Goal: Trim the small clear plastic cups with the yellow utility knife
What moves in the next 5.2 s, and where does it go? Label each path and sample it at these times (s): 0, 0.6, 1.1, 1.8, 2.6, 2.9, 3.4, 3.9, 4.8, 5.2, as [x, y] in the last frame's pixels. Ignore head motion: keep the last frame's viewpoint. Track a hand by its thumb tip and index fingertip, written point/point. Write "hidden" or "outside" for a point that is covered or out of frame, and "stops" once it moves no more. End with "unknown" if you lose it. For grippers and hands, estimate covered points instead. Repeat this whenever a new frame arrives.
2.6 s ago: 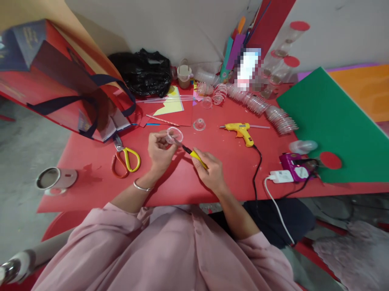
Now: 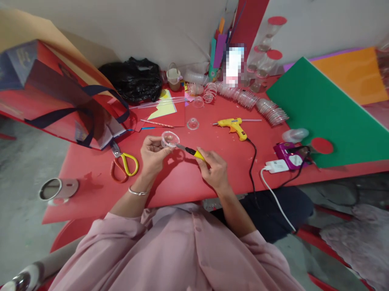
left hand: [175, 148]/[162, 142] [178, 150]/[168, 138] [176, 148]/[174, 137] [175, 146]/[175, 138] [175, 148]/[174, 136] [172, 149]/[173, 138] [175, 148]/[175, 136] [172, 147]/[174, 139] [171, 144]/[172, 139] [170, 143]/[172, 137]
right hand: [199, 160]/[198, 149] [199, 161]/[196, 149] [198, 161]/[196, 150] [198, 161]/[196, 149] [199, 161]/[196, 150] [201, 160]/[199, 148] [200, 162]/[196, 150] [200, 161]/[197, 149] [201, 159]/[200, 148] [206, 156]/[205, 145]

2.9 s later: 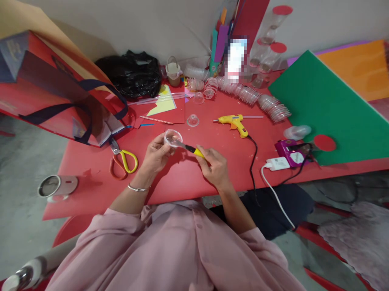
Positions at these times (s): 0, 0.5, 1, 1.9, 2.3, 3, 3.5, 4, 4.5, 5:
yellow utility knife: [196, 151] [196, 153] [196, 151] [198, 150] [202, 147] [196, 152] [203, 148] [197, 152] stops

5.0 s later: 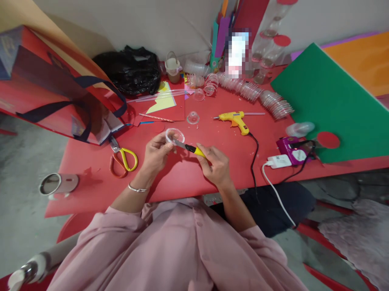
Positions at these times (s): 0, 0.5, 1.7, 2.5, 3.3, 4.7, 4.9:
yellow utility knife: [196, 150] [197, 149] [204, 146] [198, 149] [195, 152] [207, 145] [206, 145]
right hand: [199, 157]/[197, 145] [201, 156]/[199, 144] [208, 152]/[206, 140] [201, 156]/[199, 145] [199, 157]/[196, 146] [210, 151]/[210, 138] [207, 153]/[207, 140]

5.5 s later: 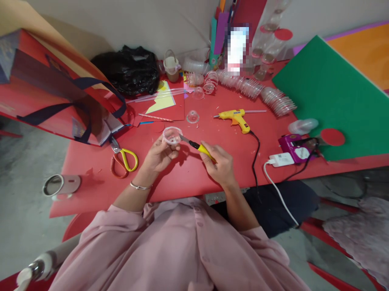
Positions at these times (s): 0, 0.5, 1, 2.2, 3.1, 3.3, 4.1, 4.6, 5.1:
left hand: [169, 141]/[173, 132] [177, 147]/[177, 133] [180, 146]/[174, 134] [173, 145]/[172, 134] [177, 147]/[174, 133] [182, 148]/[178, 136] [178, 146]/[174, 132] [182, 150]/[176, 136] [180, 146]/[174, 134]

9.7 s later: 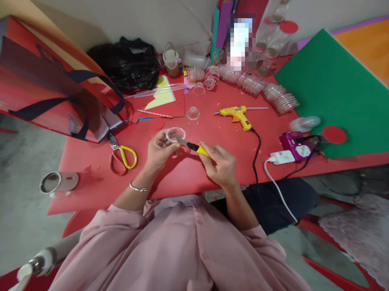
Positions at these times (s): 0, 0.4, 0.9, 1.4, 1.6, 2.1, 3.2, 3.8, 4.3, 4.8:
yellow utility knife: [199, 149] [199, 150] [222, 138] [199, 149] [199, 150] [202, 148] [199, 151] [200, 149] [206, 145] [203, 148]
right hand: [202, 156]/[201, 143] [202, 156]/[200, 143] [219, 146]/[220, 133] [203, 156]/[201, 143] [202, 155]/[201, 143] [207, 154]/[204, 141] [203, 156]/[202, 143] [202, 156]/[200, 143] [209, 151]/[209, 139] [206, 155]/[204, 141]

